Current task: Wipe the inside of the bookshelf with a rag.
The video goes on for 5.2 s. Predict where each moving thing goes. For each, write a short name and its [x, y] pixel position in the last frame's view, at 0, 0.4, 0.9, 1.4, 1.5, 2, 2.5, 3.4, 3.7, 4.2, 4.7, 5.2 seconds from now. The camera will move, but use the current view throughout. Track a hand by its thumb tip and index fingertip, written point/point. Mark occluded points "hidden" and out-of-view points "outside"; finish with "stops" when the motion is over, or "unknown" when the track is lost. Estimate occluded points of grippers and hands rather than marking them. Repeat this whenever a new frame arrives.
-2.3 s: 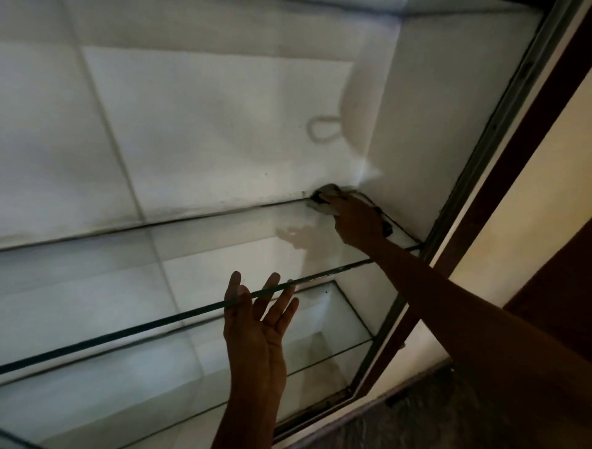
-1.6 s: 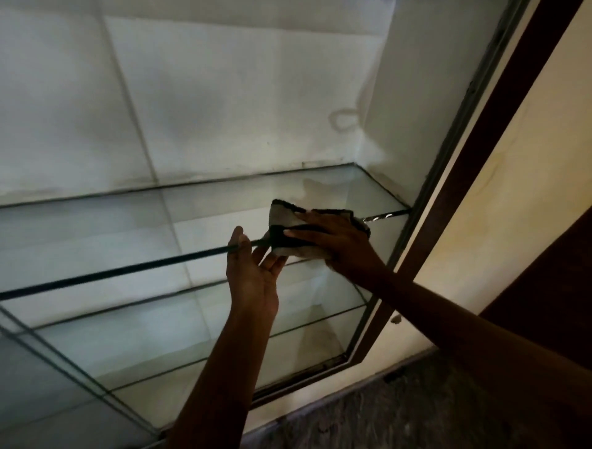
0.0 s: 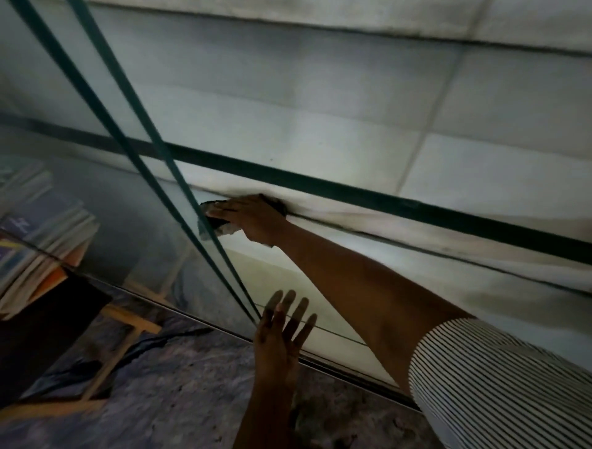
green and white striped rag: [224, 216] [252, 243] [407, 340] [299, 231] [331, 240] [479, 356] outside [490, 399] [507, 426] [395, 435] outside outside
left hand: [279, 306]/[284, 290] [280, 308]/[283, 290] [280, 319]/[282, 299] [376, 340]/[378, 320] [401, 348]/[403, 328] [404, 349]/[414, 335] [404, 351]/[416, 335] [405, 351]/[418, 340] [385, 367]/[398, 363] [345, 403]/[349, 377] outside/[249, 442] outside
right hand: [240, 223]/[209, 208] [256, 261]/[235, 265] [414, 336]/[401, 349] [339, 241]/[299, 235] [364, 255]/[325, 245] [480, 376]/[467, 352] outside [538, 446]/[495, 385] outside/[499, 406] [397, 434]/[381, 408] outside outside

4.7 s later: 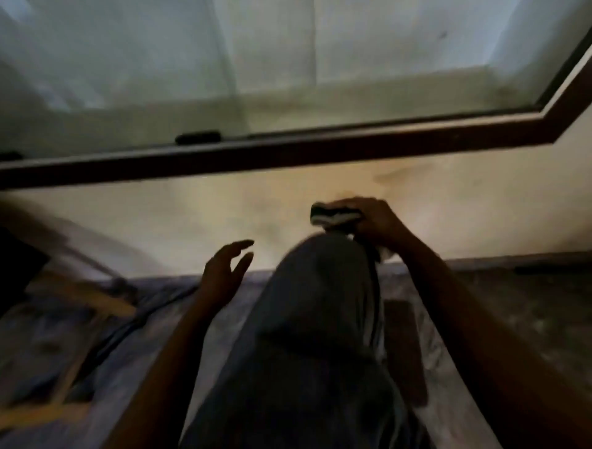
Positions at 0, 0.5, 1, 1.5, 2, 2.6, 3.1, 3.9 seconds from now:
green and white striped rag: [337, 218] [317, 340] [324, 378] [202, 384] [130, 391] [307, 190] [313, 74] [192, 101]
small brown wooden stool: [398, 354] [398, 354] [341, 354] [210, 372] [145, 378] stops
left hand: [251, 254]/[254, 241] [230, 344]/[230, 337] [297, 356]/[293, 355] [161, 391]/[164, 391] [74, 408]/[81, 402] [233, 199]/[216, 201] [234, 137]/[216, 149] [235, 132]/[216, 146]
right hand: [336, 226]/[328, 205] [319, 346]/[312, 323] [324, 381]/[325, 358] [200, 386]/[197, 368] [130, 384]/[118, 370] [310, 194]/[287, 165] [315, 75]/[290, 53] [202, 101]/[180, 94]

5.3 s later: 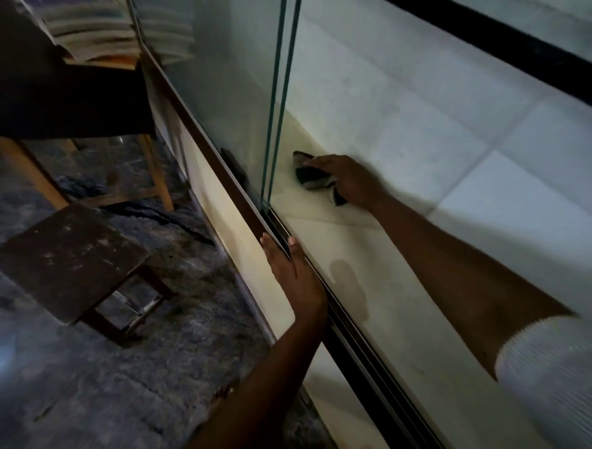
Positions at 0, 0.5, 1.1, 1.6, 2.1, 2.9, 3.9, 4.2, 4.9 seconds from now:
green and white striped rag: [316, 176] [393, 345] outside [568, 437] [390, 334] [142, 328] hidden hidden [82, 349]
inner sliding glass door: [224, 79] [224, 79] [224, 79] [224, 79] [224, 79] [224, 79] [224, 79] outside [227, 31]
left hand: [287, 240]/[263, 233] [301, 247]/[268, 236] outside/[437, 412] [358, 371]/[372, 317] [338, 341]/[354, 292] [32, 387]/[36, 367] [215, 202]/[213, 186] [231, 193]/[231, 190] [248, 203]/[239, 190]
right hand: [341, 187]/[315, 169] [397, 344]/[373, 320] outside [519, 399]/[556, 380] [411, 365]/[385, 321] [165, 319]/[140, 308] [252, 213]/[277, 207] [252, 168]/[265, 154] [274, 186]/[281, 175]

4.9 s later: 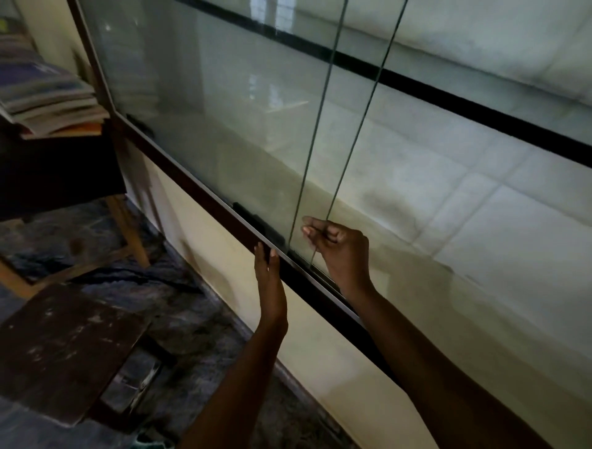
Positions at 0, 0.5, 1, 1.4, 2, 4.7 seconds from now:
inner sliding glass door: [254, 111] [323, 118] [451, 165] [522, 186] [543, 176] [421, 94]
outer sliding glass door: [213, 106] [213, 106] [213, 106] [213, 106] hidden [275, 54]
left hand: [277, 250]/[261, 238] [369, 285]/[407, 249] [447, 350]/[543, 348] [528, 355]/outside [546, 338]/outside [286, 210]/[274, 169]
right hand: [305, 231]/[306, 219] [398, 303]/[398, 288] [525, 395]/[526, 388] [527, 396]/outside outside [336, 209]/[319, 164]

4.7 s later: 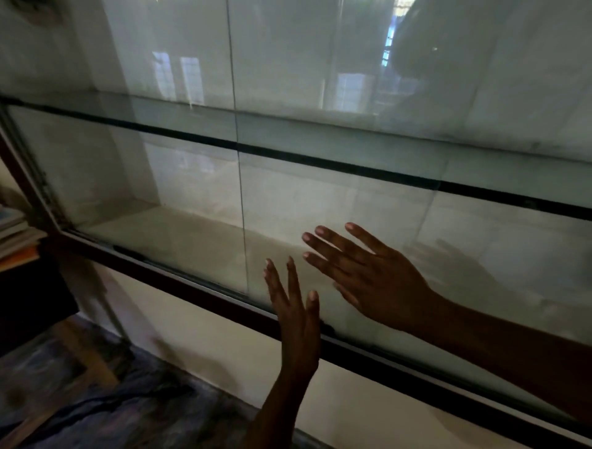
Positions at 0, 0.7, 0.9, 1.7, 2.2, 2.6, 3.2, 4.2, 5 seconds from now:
outer sliding glass door: [236, 153] [320, 175] [359, 185] [372, 155] [341, 175] [366, 176] [393, 189] hidden hidden
left hand: [309, 294]/[281, 258] [287, 264]/[256, 247] [321, 273]/[289, 254] [203, 269]/[201, 258] [216, 278]/[216, 262] [235, 281]/[241, 264] [246, 283]/[249, 266] outside outside
right hand: [342, 274]/[317, 242] [326, 280]/[302, 244] [361, 290]/[340, 256] [222, 258]/[212, 247] [240, 248]/[218, 226] [255, 254]/[240, 232] [259, 257]/[249, 235] outside outside

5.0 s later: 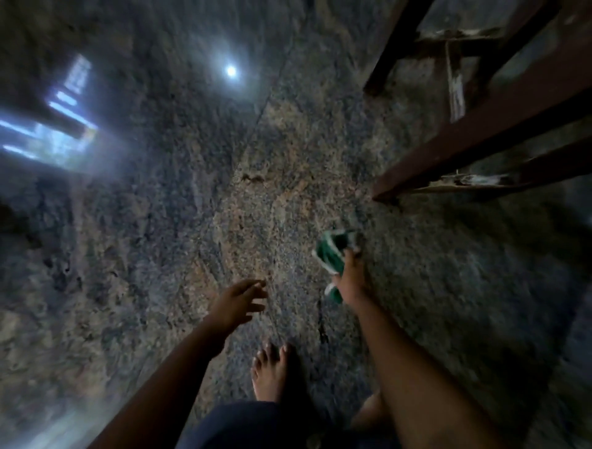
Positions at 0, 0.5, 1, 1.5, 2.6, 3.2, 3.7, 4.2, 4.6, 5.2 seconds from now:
green and white striped rag: [336, 256] hidden outside outside hidden hidden hidden hidden hidden hidden
small brown wooden stool: [509, 111] [509, 111] [509, 111] [532, 94] hidden hidden hidden hidden hidden hidden
left hand: [253, 284]/[265, 284] [318, 139]/[367, 162] outside outside unknown

